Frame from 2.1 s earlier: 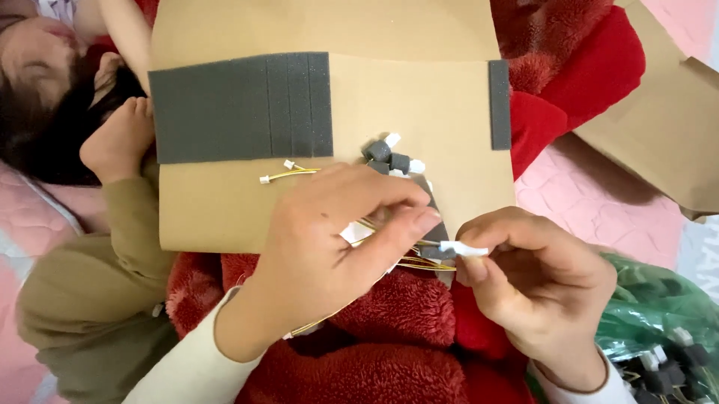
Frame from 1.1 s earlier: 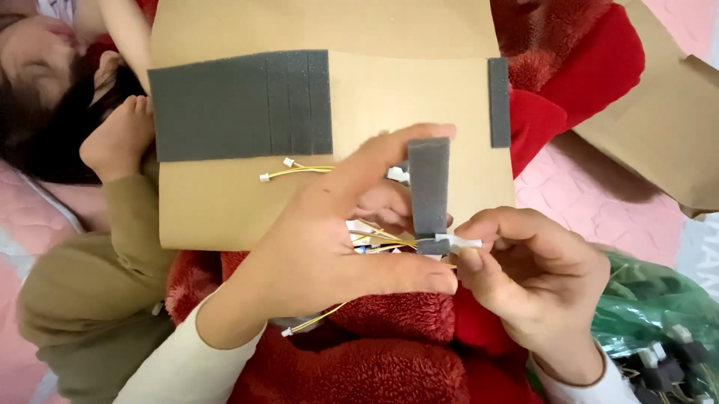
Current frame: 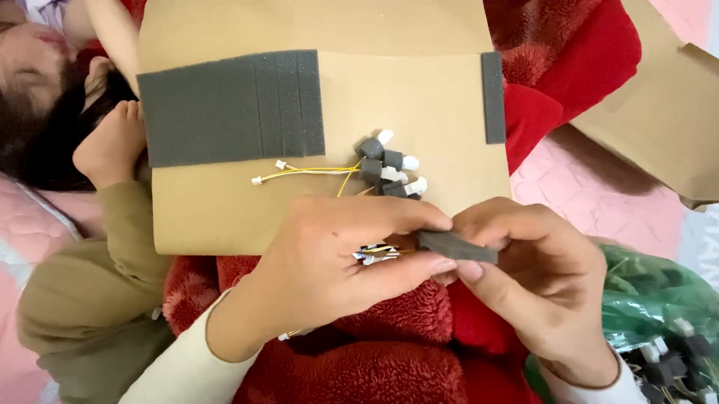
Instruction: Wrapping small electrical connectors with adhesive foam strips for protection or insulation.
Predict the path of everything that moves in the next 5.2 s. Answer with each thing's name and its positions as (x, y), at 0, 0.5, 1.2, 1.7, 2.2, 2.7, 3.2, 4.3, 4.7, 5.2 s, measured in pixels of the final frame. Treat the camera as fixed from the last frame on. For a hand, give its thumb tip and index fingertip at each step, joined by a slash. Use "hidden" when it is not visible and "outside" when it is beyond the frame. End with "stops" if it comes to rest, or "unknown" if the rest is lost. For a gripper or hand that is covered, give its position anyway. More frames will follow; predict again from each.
white connector with yellow wires: (421, 248) (427, 250) (427, 252) (434, 244) (426, 247) (387, 187) (355, 136) (367, 121) (371, 116) (371, 116)
gray foam strip: (455, 246) (444, 247) (434, 252) (432, 242) (430, 246) (436, 265) (368, 138) (378, 120) (382, 113) (382, 113)
white connector with yellow wires: hidden hidden hidden hidden hidden hidden (424, 246) (432, 266) (427, 269) (420, 272)
gray foam strip: (492, 98) (492, 98) (492, 98) (492, 98) (492, 98) (492, 98) (492, 98) (509, 72) (520, 182) (457, 265)
left hand: (442, 266)/(453, 233) (444, 270)/(452, 239) (435, 281)/(451, 242) (438, 259)/(440, 215) (427, 272)/(433, 242) (424, 269)/(425, 272) (382, 199)/(382, 196) (517, 32)/(519, 27) (521, 203)/(570, 186) (473, 251)/(462, 229)
right hand: (464, 273)/(475, 246) (466, 272)/(478, 249) (458, 278)/(470, 242) (446, 256)/(453, 245) (452, 257)/(454, 202) (446, 268)/(439, 257) (444, 267)/(443, 246) (443, 282)/(441, 274) (458, 289)/(460, 274) (434, 284)/(432, 256)

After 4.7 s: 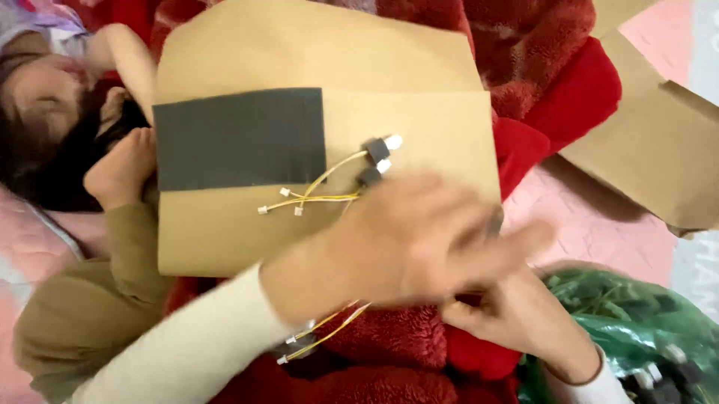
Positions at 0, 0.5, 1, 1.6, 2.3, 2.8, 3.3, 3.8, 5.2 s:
white connector with yellow wires: (424, 291) (417, 294) (455, 234) (441, 235) (438, 231) (437, 234) (440, 237) (429, 253) (437, 257)
gray foam strip: (494, 222) (451, 289) (443, 247) (407, 275) (410, 277) (405, 280) (443, 243) (442, 220) (445, 256)
left hand: (507, 233)/(548, 219) (464, 276)/(455, 255) (436, 266)/(432, 259) (432, 252)/(426, 255) (434, 247)/(428, 251) (434, 249)/(426, 254) (438, 271)/(425, 246) (426, 232)/(393, 231) (438, 280)/(453, 242)
right hand: (454, 311)/(456, 297) (430, 306)/(428, 279) (468, 261)/(476, 232) (461, 262)/(473, 239) (455, 265)/(470, 250) (453, 267)/(468, 256) (472, 265)/(487, 250) (447, 278)/(452, 269) (464, 285)/(476, 252)

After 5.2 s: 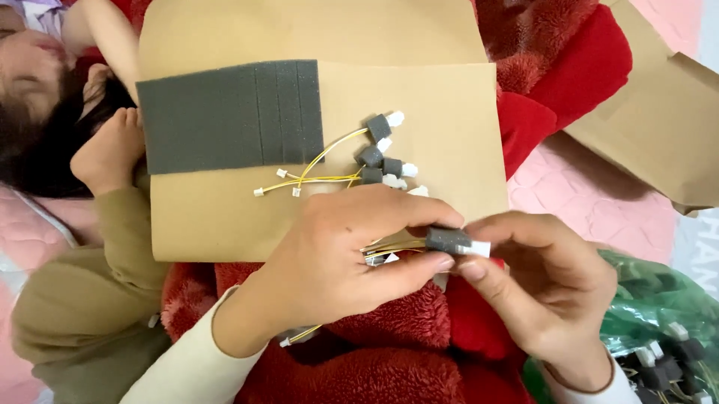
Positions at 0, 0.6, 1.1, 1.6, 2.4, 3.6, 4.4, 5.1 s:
white connector with yellow wires: (438, 241) (436, 243) (434, 257) (418, 202) (381, 189) stops
gray foam strip: (447, 240) (445, 242) (444, 257) (423, 201) (386, 179) stops
white connector with yellow wires: hidden hidden hidden hidden (403, 281) (409, 280) (422, 263) (434, 247)
gray foam strip: (310, 111) (310, 111) (310, 111) (310, 111) (310, 111) (310, 114) (428, 224) (398, 258)
left hand: (440, 266)/(457, 226) (443, 274)/(462, 237) (441, 282)/(455, 252) (432, 213)/(419, 217) (389, 281)/(365, 296) (295, 122)/(293, 77) (405, 243)/(401, 237) (401, 229)/(403, 225)
right hand: (466, 270)/(479, 235) (469, 268)/(480, 237) (469, 268)/(473, 217) (457, 235)/(457, 188) (418, 292)/(401, 282) (418, 294)/(412, 287) (422, 295)/(408, 269) (436, 252)/(422, 237)

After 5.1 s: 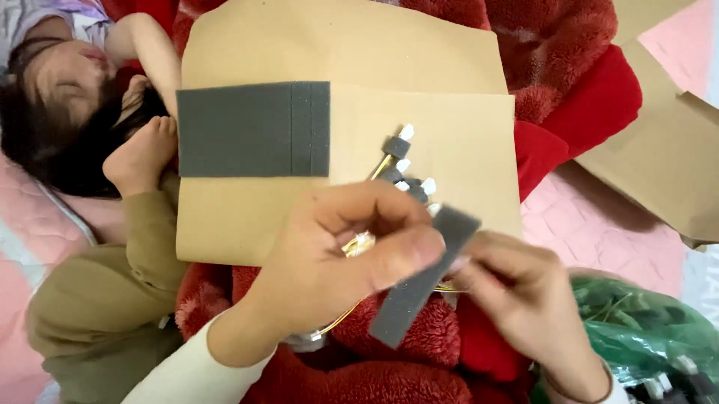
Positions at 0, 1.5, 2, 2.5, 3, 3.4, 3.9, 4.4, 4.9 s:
white connector with yellow wires: (452, 267) (443, 241) (442, 267) (436, 281) (443, 264) (442, 269) (442, 275) stops
gray foam strip: (424, 276) (445, 254) (449, 246) (459, 227) (478, 266) (462, 260) (453, 260) (446, 274) (445, 279)
left hand: (428, 249)/(429, 245) (445, 271)/(442, 257) (428, 295)/(415, 275) (442, 253)/(455, 166) (443, 294)/(471, 194) (444, 290)/(465, 249) (441, 294)/(459, 257) (444, 308)/(460, 274) (452, 314)/(468, 271)
right hand: (454, 272)/(440, 257) (470, 275)/(484, 262) (467, 294)/(480, 284) (465, 305)/(473, 288) (484, 286)/(485, 276) (471, 301)/(479, 273) stops

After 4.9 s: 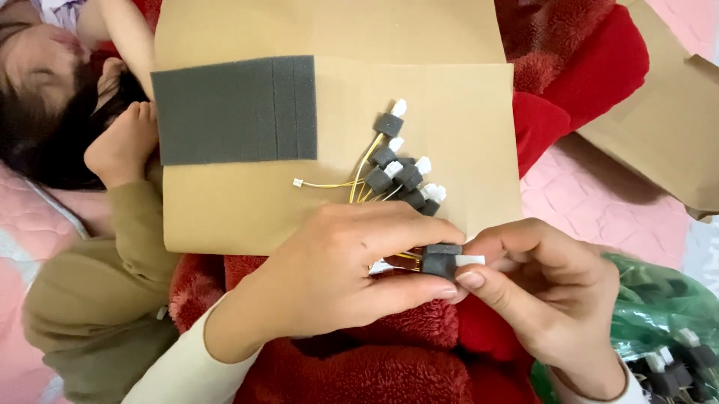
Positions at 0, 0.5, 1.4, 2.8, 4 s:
white connector with yellow wires: (431, 260) (434, 260) (399, 155) stops
gray foam strip: (439, 260) (445, 260) (406, 150) stops
white connector with yellow wires: hidden hidden hidden (420, 265) (454, 204)
gray foam strip: (306, 107) (306, 107) (306, 107) (267, 83) (377, 259)
left hand: (446, 296)/(462, 251) (447, 290)/(462, 249) (410, 195)/(411, 185) (240, 63)/(237, 43) (398, 248)/(392, 265)
right hand: (469, 278)/(475, 256) (472, 273)/(479, 258) (473, 259)/(465, 243) (414, 280)/(407, 274) (483, 215)/(449, 187)

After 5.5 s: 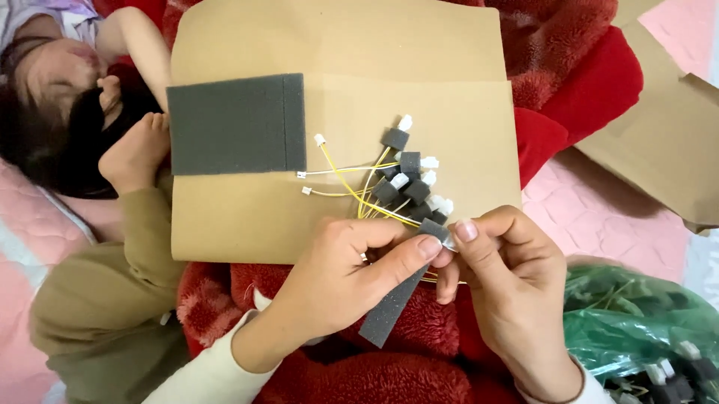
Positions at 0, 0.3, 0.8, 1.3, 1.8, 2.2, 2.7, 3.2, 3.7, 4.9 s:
white connector with yellow wires: (431, 230) (430, 231) (423, 245) (415, 265) (431, 251) (422, 271) (433, 259) (428, 269) (424, 271) (429, 292)
gray foam strip: (402, 286) (401, 287) (414, 261) (417, 242) (436, 217) (441, 218) (460, 258) (438, 258) (433, 263) (439, 289)
left hand: (428, 252)/(438, 261) (428, 251)/(437, 262) (431, 268)/(434, 264) (434, 286)/(426, 208) (365, 377)/(394, 335) (418, 237)/(420, 237) (443, 318)/(463, 247) (431, 292)/(447, 256) (431, 299)/(446, 265) (421, 278)/(435, 274)
right hand: (470, 233)/(463, 240) (469, 234)/(462, 239) (461, 252)/(458, 253) (453, 276)/(457, 263) (465, 262)/(471, 250) (462, 271)/(460, 261) (485, 244)/(473, 249) (465, 286)/(472, 258) (457, 292)/(462, 267) (461, 296)/(473, 280)

